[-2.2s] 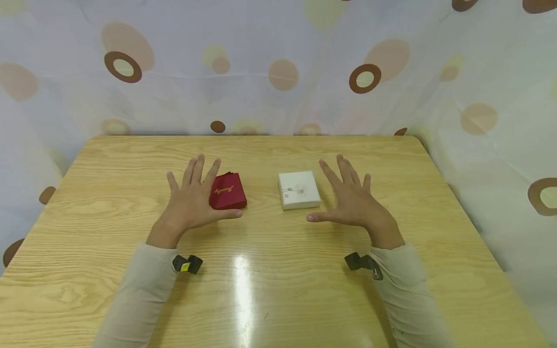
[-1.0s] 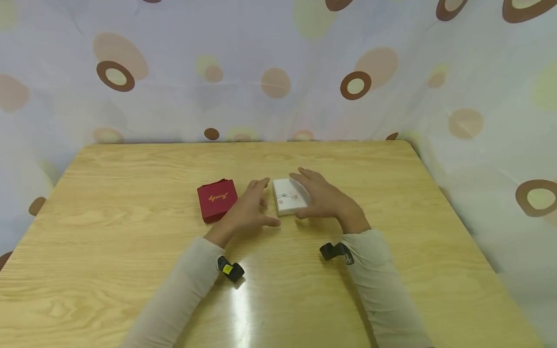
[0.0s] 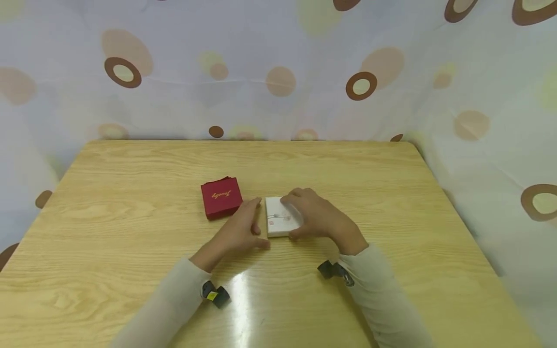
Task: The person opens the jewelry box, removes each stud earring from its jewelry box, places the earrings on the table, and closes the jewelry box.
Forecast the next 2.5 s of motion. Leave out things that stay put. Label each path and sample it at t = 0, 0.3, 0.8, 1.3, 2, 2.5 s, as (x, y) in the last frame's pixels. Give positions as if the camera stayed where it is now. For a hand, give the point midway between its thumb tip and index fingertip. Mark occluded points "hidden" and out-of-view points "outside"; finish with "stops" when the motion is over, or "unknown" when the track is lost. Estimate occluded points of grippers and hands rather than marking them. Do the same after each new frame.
white jewelry box lid: (284, 215) (276, 227) (276, 227) (276, 226) (277, 222) (297, 197)
white jewelry box base with black insert: hidden hidden hidden hidden (276, 246) (279, 228)
right hand: (291, 217) (284, 229) (282, 228) (283, 227) (285, 223) (301, 201)

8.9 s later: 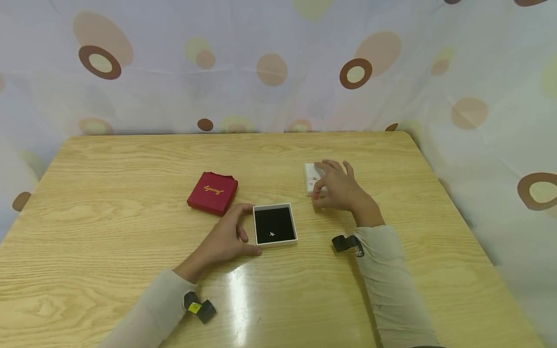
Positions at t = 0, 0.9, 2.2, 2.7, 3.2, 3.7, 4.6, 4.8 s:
star stud earring: (272, 234) (272, 234) (272, 234) (271, 235) (277, 226) (313, 202) stops
right hand: (322, 201) (318, 200) (279, 234) (281, 234) (288, 224) (320, 203) (323, 201) (320, 189)

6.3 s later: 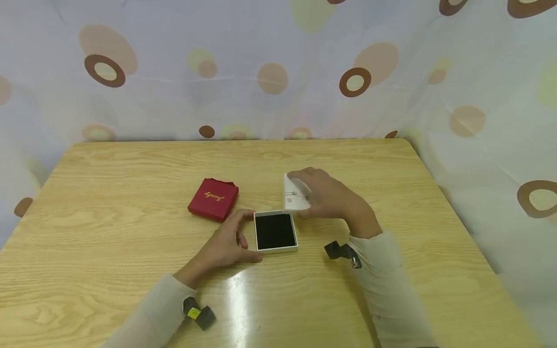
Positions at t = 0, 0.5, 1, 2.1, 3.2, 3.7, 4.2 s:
white jewelry box lid: (300, 191) (276, 219) (272, 226) (271, 229) (276, 225) (307, 184) (318, 180)
left hand: (266, 233) (266, 232) (266, 232) (266, 231) (237, 193) (217, 186) (219, 195)
right hand: (299, 194) (275, 221) (270, 227) (271, 231) (276, 223) (306, 185) (315, 179)

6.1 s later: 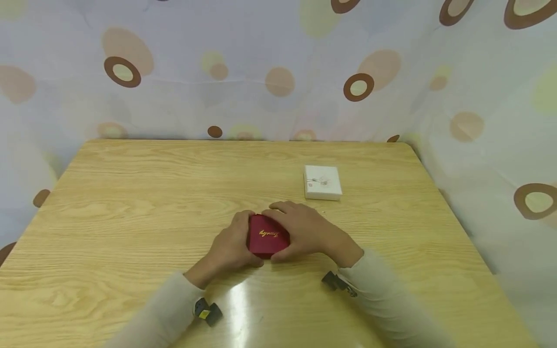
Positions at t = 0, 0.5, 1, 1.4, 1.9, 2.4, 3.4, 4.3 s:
red jewelry box lid with gold lettering: hidden (269, 234) (272, 232) (271, 231) (272, 230) (272, 231) (281, 186) (279, 187)

